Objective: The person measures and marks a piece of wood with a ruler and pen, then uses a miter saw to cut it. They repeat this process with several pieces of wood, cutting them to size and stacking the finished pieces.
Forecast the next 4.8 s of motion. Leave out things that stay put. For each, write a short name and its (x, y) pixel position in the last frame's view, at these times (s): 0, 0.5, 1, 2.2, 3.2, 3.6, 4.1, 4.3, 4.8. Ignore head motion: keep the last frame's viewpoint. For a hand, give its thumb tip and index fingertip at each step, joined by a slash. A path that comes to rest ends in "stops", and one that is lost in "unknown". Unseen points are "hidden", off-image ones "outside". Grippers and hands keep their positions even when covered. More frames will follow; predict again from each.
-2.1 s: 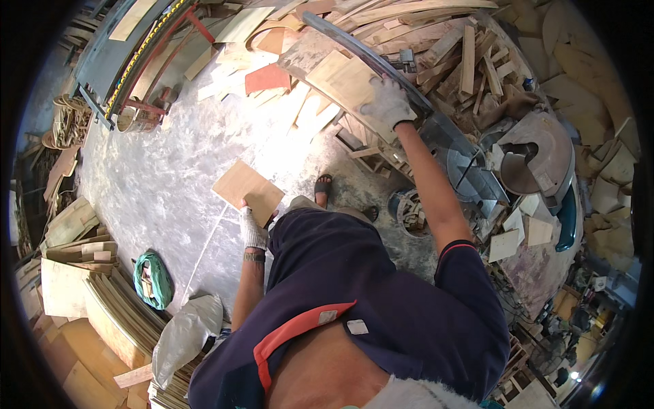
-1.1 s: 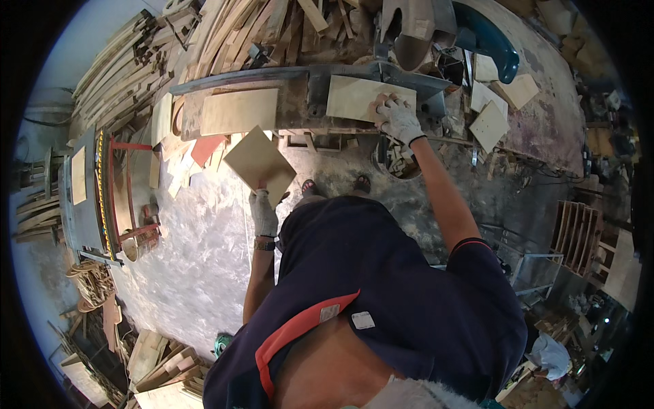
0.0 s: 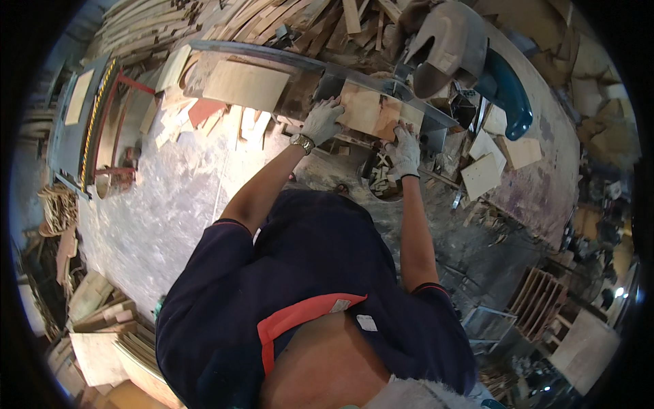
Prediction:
brown-stained plywood template: (368, 110) (373, 108) (376, 109) (355, 105) (364, 108) stops
pale plywood board: (410, 118) (412, 116) (414, 118) (396, 121) (396, 127) hidden hidden hidden hidden
miter saw head with teal handle: (455, 51) (455, 51) (455, 51) (455, 51) (436, 111) (434, 115) (433, 120) (431, 121) (427, 125)
left hand: (339, 126)/(340, 111) (345, 123)/(345, 111) (348, 125)/(347, 111) (342, 113)/(351, 100) (352, 116)/(361, 101) (353, 118)/(361, 104) stops
right hand: (382, 142)/(394, 122) (389, 141)/(399, 124) (390, 141)/(399, 126) (472, 133)/(478, 126) (430, 170)/(443, 164) (433, 176)/(441, 168) (432, 179)/(441, 169) (429, 179)/(438, 170) (422, 177)/(433, 172)

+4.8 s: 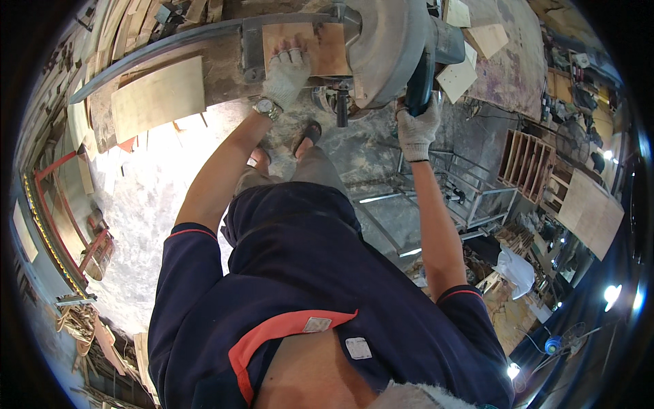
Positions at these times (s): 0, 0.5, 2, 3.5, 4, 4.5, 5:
brown-stained plywood template: (305, 48) (296, 48) hidden (310, 129) (277, 165) (263, 172) (219, 212)
pale plywood board: hidden hidden (218, 185) (370, 120) (443, 74) (476, 60) (476, 60)
miter saw head with teal handle: (393, 46) (371, 40) outside stops
small plywood offcut: hidden hidden (298, 32) (350, 99) stops
left hand: (296, 65)/(300, 44) (292, 70)/(293, 41) (199, 218)/(209, 195) (294, 137)/(292, 136) (264, 176)/(265, 169) (247, 190)/(249, 182) (212, 231)/(216, 218)
right hand: (404, 106)/(414, 96) (382, 103)/(396, 95) (335, 59)/(337, 71) (389, 119)/(380, 120) (447, 77)/(448, 81) (471, 65)/(462, 59) (204, 122)/(197, 85)

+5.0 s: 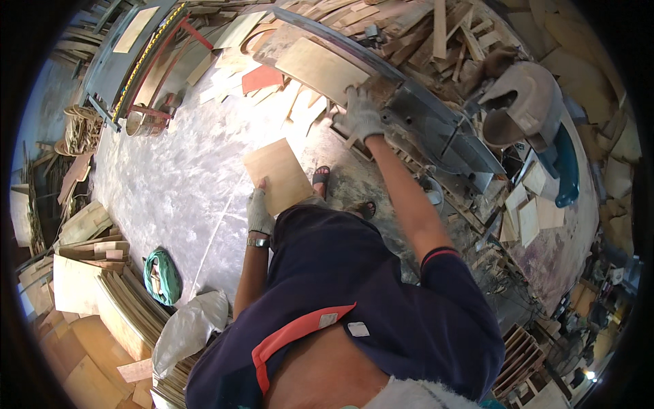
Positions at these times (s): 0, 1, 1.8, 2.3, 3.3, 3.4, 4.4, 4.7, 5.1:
brown-stained plywood template: (278, 177) (335, 147) (418, 124) (427, 127) (429, 128) (429, 129) (428, 130) stops
pale plywood board: (321, 71) (432, 140) (457, 153) (463, 150) (463, 148) (463, 150) (460, 152) stops
miter saw head with teal handle: (526, 105) (526, 105) (526, 105) (526, 105) (526, 105) (526, 105) (526, 105) (526, 105) (521, 135)
left hand: (262, 181)/(270, 179) (320, 144)/(324, 145) (397, 135)/(396, 116) (403, 135)/(403, 117) (404, 136)/(403, 118) (401, 136)/(403, 119) (417, 132)/(427, 119) stops
right hand: (332, 114)/(349, 91) (438, 173)/(453, 160) (437, 166)/(455, 155) (434, 162)/(445, 150) (437, 165)/(448, 153) (436, 165)/(447, 154) (441, 173)/(459, 159) (544, 198)/(552, 191) (550, 155)/(556, 159)

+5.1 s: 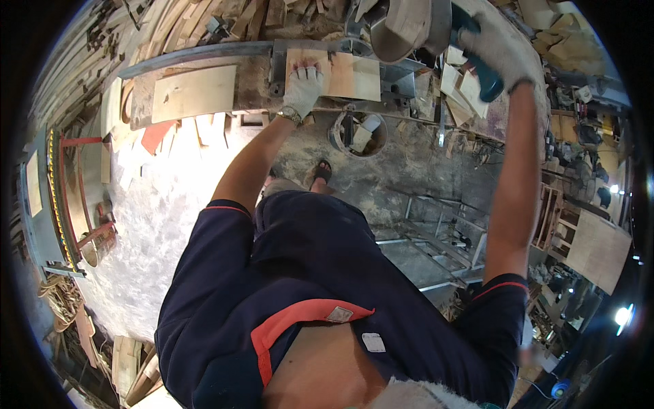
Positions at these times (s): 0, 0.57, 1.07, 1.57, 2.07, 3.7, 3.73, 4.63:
brown-stained plywood template: (320, 74) (322, 74) (322, 75) (321, 76) (318, 78) hidden hidden (305, 117)
pale plywood board: (366, 79) (360, 83) hidden hidden hidden (236, 185) (237, 187) (334, 142)
miter saw head with teal handle: (419, 26) (395, 60) (395, 62) (394, 74) (390, 81) hidden hidden outside
small plywood offcut: hidden hidden hidden hidden hidden (332, 71) (331, 72) (362, 141)
left hand: (311, 81)/(315, 64) (312, 85)/(317, 67) (314, 85)/(319, 66) (312, 89)/(317, 69) (309, 89)/(315, 70) (231, 204)/(240, 185) (229, 205)/(238, 185) (307, 147)/(309, 137)
right hand: (462, 29)/(469, 29) (411, 114)/(416, 110) (411, 118)/(415, 109) (403, 122)/(412, 115) (398, 125)/(409, 118) (357, 91)/(354, 104) (357, 93)/(353, 105) (361, 155)/(351, 145)

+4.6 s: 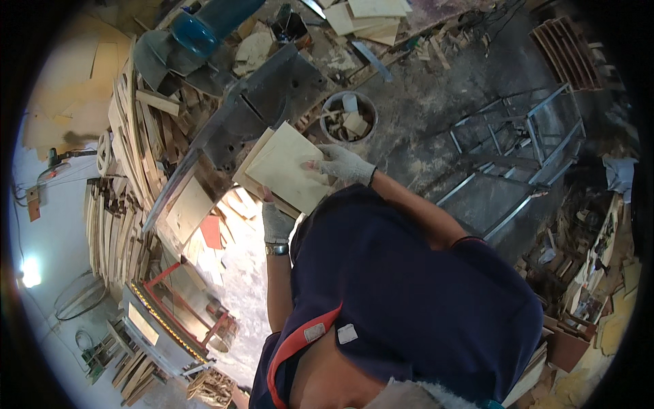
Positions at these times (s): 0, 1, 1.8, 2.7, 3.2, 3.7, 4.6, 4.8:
brown-stained plywood template: (251, 172) (253, 260) (244, 272) (222, 177) (238, 134) (248, 133) (252, 120) (252, 121)
pale plywood board: (290, 167) (378, 3) stops
pale plywood board: (189, 210) (189, 210) (211, 195) (252, 116) (262, 98) (263, 104) (275, 95) (273, 94)
left hand: (266, 193)/(274, 178) (249, 281)/(258, 255) (239, 291)/(247, 269) (237, 200)/(240, 193) (246, 158)/(235, 142) (255, 153)/(244, 133) (263, 143)/(247, 125) (260, 148)/(240, 138)
right hand: (311, 162)/(308, 155) (260, 188)/(257, 171) (250, 195)/(231, 171) (281, 106)/(281, 100) (275, 115)/(269, 102) (294, 94)/(287, 95) (316, 118)/(318, 124) (295, 126)/(292, 103)

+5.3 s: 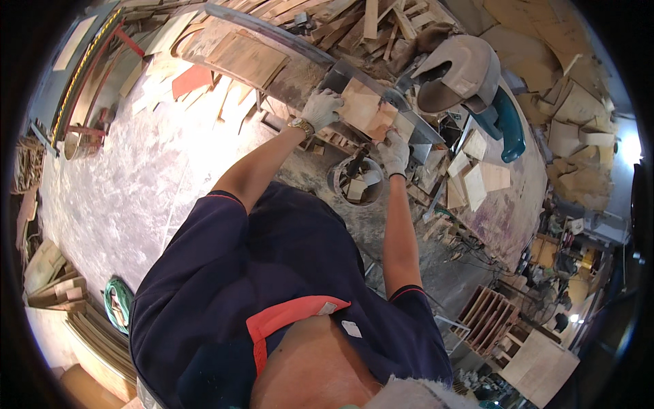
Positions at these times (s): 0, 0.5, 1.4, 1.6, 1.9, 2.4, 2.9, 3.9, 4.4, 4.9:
brown-stained plywood template: (367, 109) (367, 111) (361, 109) (361, 110) (350, 103) (353, 104) (355, 107) (356, 111) (345, 106) (330, 96)
pale plywood board: (404, 127) (403, 128) (398, 129) (396, 131) (385, 125) (388, 128) (385, 130) hidden hidden hidden
miter saw head with teal handle: (465, 77) (465, 77) (465, 77) (465, 77) (465, 77) (464, 92) (429, 118) (418, 127) (405, 116) (393, 106)
left hand: (338, 120)/(337, 106) (340, 121)/(339, 107) (349, 117)/(359, 103) (350, 113)/(359, 102) (338, 107)/(349, 95) (341, 108)/(351, 96) (343, 114)/(354, 100) (343, 117)/(356, 102) (330, 115)/(344, 102) (326, 109)/(343, 92)
right hand: (374, 142)/(385, 130) (375, 143)/(386, 130) (372, 144)/(382, 131) (381, 144)/(397, 135) (380, 146)/(392, 133) (514, 112)/(516, 104) (429, 168)/(440, 166) (406, 179)/(418, 174) (391, 170)/(414, 170) (371, 169)/(398, 161)

